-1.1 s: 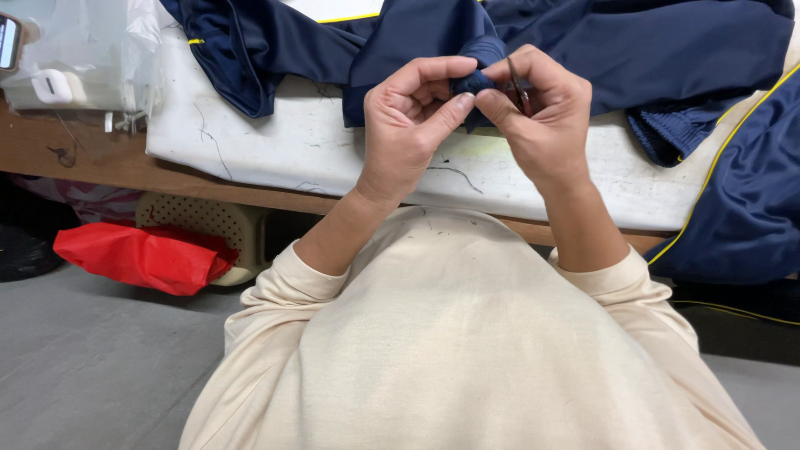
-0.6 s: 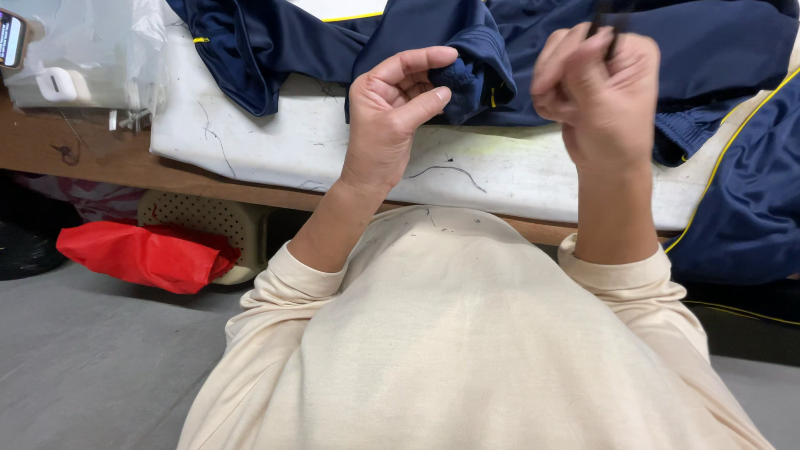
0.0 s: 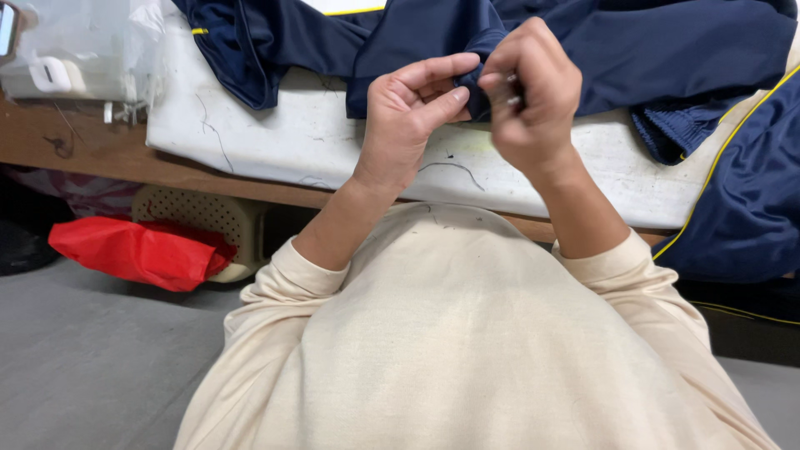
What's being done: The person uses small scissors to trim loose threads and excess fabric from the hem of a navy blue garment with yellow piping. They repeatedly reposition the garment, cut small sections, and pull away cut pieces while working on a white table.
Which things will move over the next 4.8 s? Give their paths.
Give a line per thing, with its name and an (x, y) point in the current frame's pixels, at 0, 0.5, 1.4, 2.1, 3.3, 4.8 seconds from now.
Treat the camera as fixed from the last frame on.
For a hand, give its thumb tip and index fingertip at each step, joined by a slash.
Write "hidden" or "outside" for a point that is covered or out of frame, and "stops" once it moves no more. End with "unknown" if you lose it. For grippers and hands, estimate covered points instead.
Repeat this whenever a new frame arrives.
small dark thread scissors: (512, 90) (521, 102) (550, 72) (522, 95) (503, 85) (501, 121)
left hand: (465, 91)/(473, 56) (464, 78)/(474, 49) (453, 89)/(451, 49) (461, 95)/(459, 49) (475, 98)/(475, 55) (436, 74)/(447, 35)
right hand: (486, 66)/(498, 70) (505, 92)/(520, 100) (510, 61)/(519, 83) (496, 92)/(517, 91) (482, 86)/(506, 100) (465, 121)/(484, 107)

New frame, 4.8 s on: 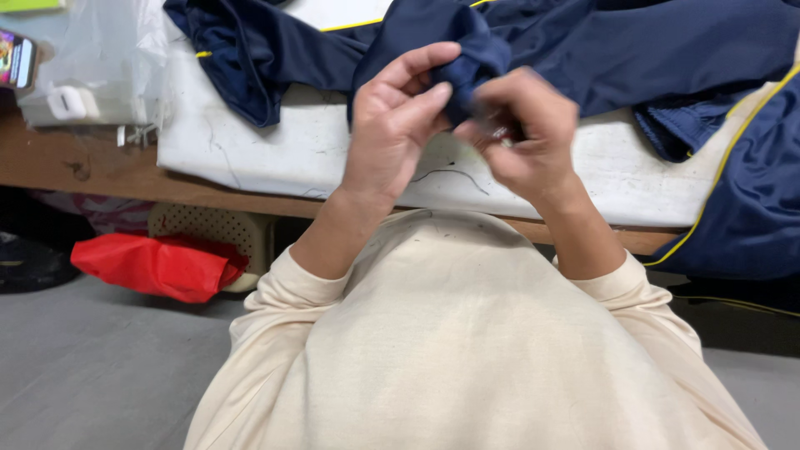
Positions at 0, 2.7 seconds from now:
navy track pants with yellow piping: (488, 53) (475, 114)
left hand: (433, 84)/(443, 46) (393, 71)/(386, 45)
right hand: (465, 129)/(484, 115) (614, 67)/(632, 61)

